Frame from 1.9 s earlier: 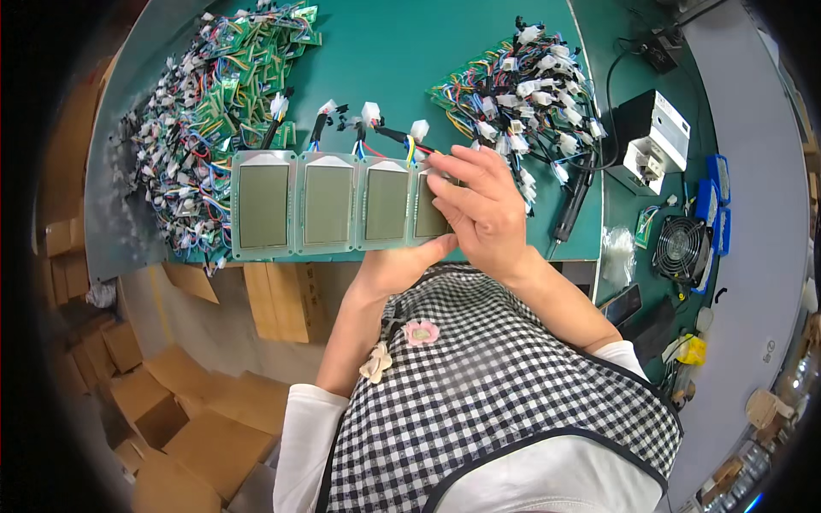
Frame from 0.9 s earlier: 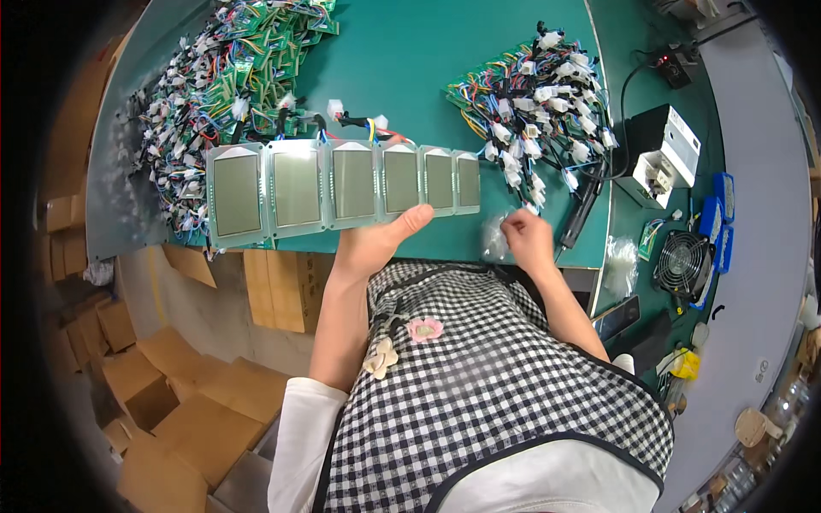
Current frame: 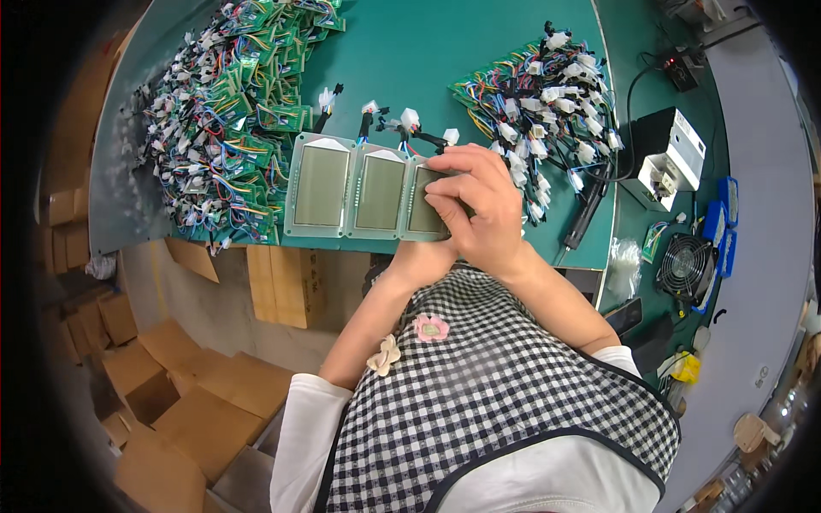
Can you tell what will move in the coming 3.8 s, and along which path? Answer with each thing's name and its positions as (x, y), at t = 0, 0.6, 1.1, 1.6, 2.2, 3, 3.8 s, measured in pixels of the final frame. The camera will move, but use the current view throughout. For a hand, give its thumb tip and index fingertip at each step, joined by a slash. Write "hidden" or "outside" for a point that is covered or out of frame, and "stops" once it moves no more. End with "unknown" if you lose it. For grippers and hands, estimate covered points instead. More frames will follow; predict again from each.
green circuit board strip with LCD screens and wires: (400, 196) (394, 190) (403, 191) (386, 203) (414, 190) (379, 180) (457, 175)
left hand: (477, 229)/(463, 172) (445, 208)/(435, 176) (482, 224)/(470, 180) (470, 236)/(463, 198) (482, 221)/(472, 180) (432, 198)/(419, 173) (334, 186)/(338, 161)
right hand: (432, 198)/(429, 171) (496, 227)/(500, 225) (448, 198)/(451, 131) (399, 208)/(398, 200) (470, 188)/(477, 134) (501, 223)/(504, 220) (581, 181)/(558, 144)

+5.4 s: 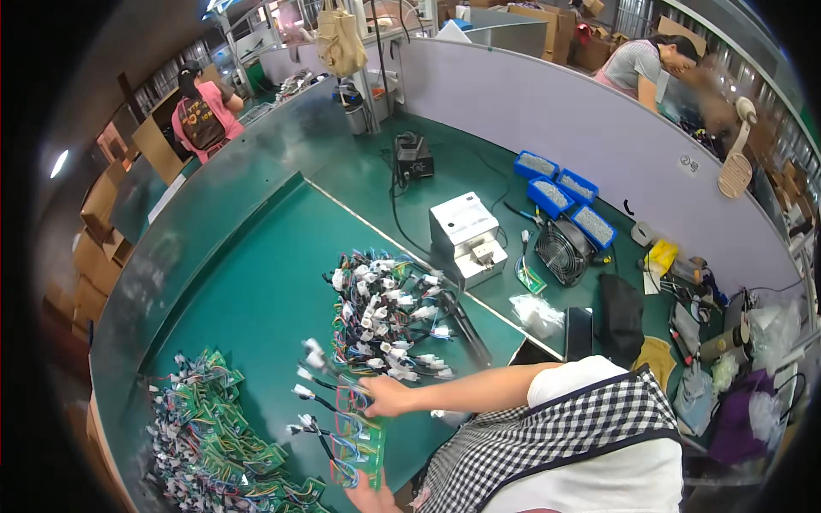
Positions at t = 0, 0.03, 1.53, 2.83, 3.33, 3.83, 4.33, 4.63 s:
green circuit board strip with LCD screens and wires: (361, 442) (365, 443) (320, 421) hidden hidden hidden hidden hidden
green circuit board strip with LCD screens and wires: (345, 333) (345, 333) (345, 333) (345, 333) (354, 322) (306, 315) (333, 428) (334, 461)
left hand: (358, 468)/(338, 457) (361, 465)/(341, 456) (314, 455)/(308, 450) (204, 450)/(181, 440) (346, 503)/(330, 496) (349, 429)/(342, 418) (302, 478)/(311, 419) (376, 458)/(351, 441)
right hand: (371, 410)/(361, 394) (374, 408)/(363, 394) (324, 441)/(302, 423) (321, 223)/(325, 206) (345, 260)/(351, 251) (307, 253)/(299, 249) (423, 381)/(396, 413) (382, 415)/(338, 396)

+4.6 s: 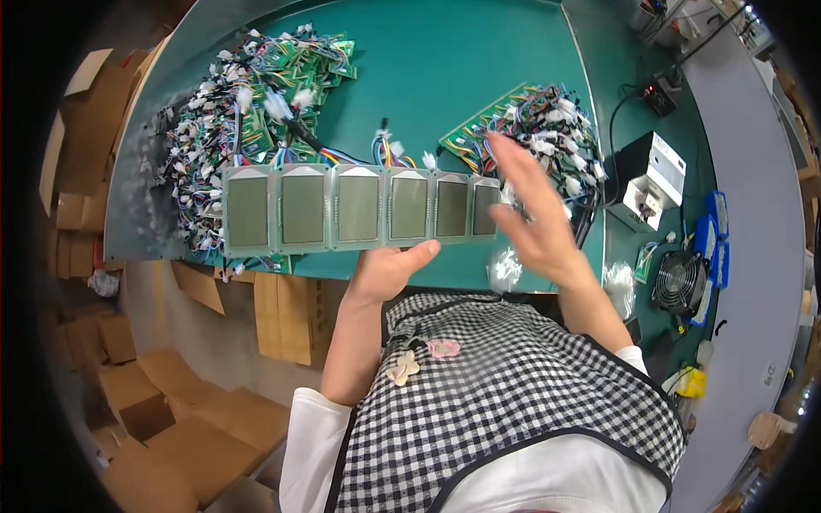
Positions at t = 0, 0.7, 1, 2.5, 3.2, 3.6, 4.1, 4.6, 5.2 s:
green circuit board strip with LCD screens and wires: (372, 206) (348, 224) (365, 221) (370, 229) (341, 228) (361, 222) (361, 224) (372, 223) (372, 224)
left hand: (433, 241)/(432, 202) (409, 247)/(406, 225) (428, 246)/(429, 228) (437, 252)/(436, 230) (409, 240)/(402, 217) (427, 243)/(428, 219) (425, 246)/(425, 217) (436, 249)/(440, 228) (435, 249)/(437, 227)
right hand: (497, 211)/(492, 150) (491, 229)/(496, 227) (481, 220)/(495, 168) (447, 213)/(467, 207) (542, 200)/(541, 202) (502, 243)/(522, 224) (479, 240)/(492, 227) (485, 230)/(495, 216) (489, 226)/(492, 211)

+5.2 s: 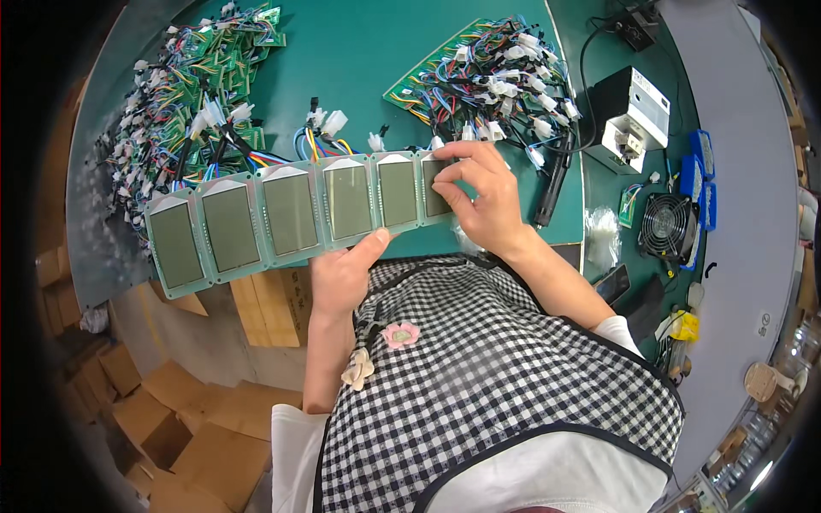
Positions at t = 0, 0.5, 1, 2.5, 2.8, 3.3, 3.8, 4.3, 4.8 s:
green circuit board strip with LCD screens and wires: (316, 205) (306, 209) (328, 209) (349, 211) (327, 202) (334, 205) (341, 206) stops
left hand: (380, 231)/(379, 204) (370, 228)/(365, 197) (394, 229)/(392, 209) (413, 226)/(386, 186) (375, 203)/(376, 197) unknown
right hand: (443, 191)/(443, 174) (445, 195)/(445, 188) (446, 199)/(456, 142) (368, 208)/(368, 198) (481, 216)/(487, 206) (339, 218)/(326, 168) (445, 225)/(451, 215) (325, 210)/(313, 138) (295, 217)/(277, 166)

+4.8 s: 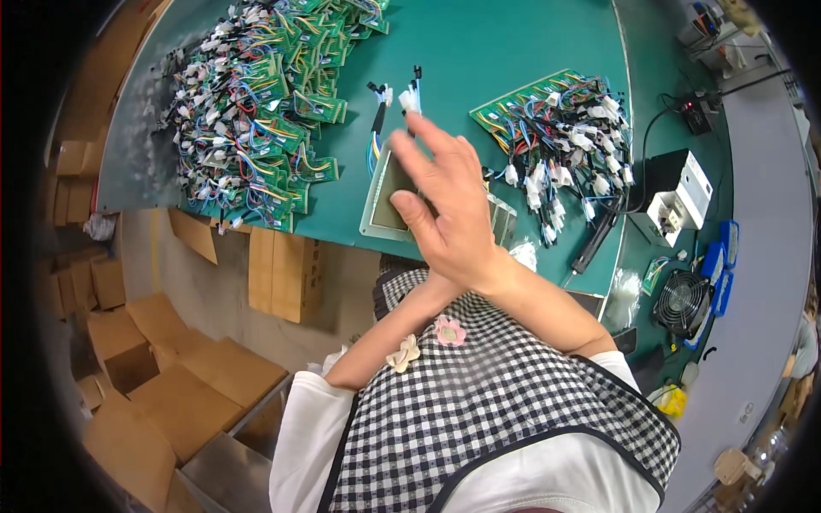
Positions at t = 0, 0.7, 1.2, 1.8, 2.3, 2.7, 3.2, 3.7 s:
green circuit board strip with LCD screens and wires: (417, 203) (412, 198) (385, 187) (537, 209) (487, 217) (482, 225) (460, 205) (453, 206)
left hand: (496, 236)/(493, 219) (494, 238)/(492, 222) (431, 205)/(420, 184) (439, 194)/(476, 152) (430, 192)/(434, 184) (458, 220)/(454, 211) (448, 219)/(441, 210) (445, 220)/(435, 209)
right hand: (399, 192)/(403, 140) (399, 186)/(400, 158) (503, 248)/(504, 252) (561, 221)/(560, 193) (552, 219)/(550, 207) (545, 222)/(546, 205) (513, 206)/(529, 192) (507, 211)/(510, 187)

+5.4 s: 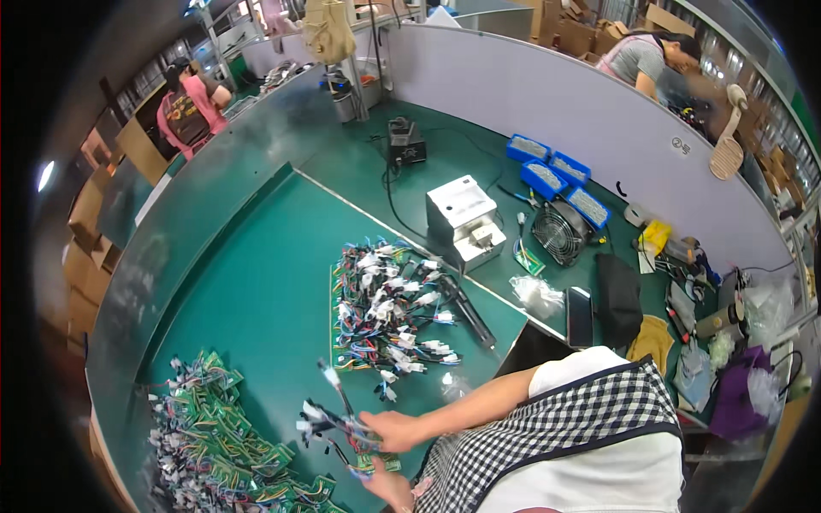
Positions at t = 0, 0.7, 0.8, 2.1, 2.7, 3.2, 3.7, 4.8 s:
green circuit board strip with LCD screens and wires: (372, 451) (333, 431) (329, 428) (245, 342) stops
green circuit board strip with LCD screens and wires: (349, 314) (349, 314) (349, 314) (349, 314) (350, 317) (265, 317) (333, 400) (337, 448)
left hand: (376, 457)/(359, 452) (320, 442)/(325, 421) (315, 439)/(319, 421) (262, 341)/(241, 334) (278, 367)/(258, 357) (321, 407)/(351, 381) (379, 405)/(357, 376) (369, 439)/(364, 427)
right hand: (381, 444)/(364, 425) (354, 451)/(326, 429) (348, 451)/(321, 428) (259, 315)/(241, 300) (364, 266)/(364, 257) (281, 290)/(267, 275) (429, 360)/(396, 341) (453, 379)/(454, 367)

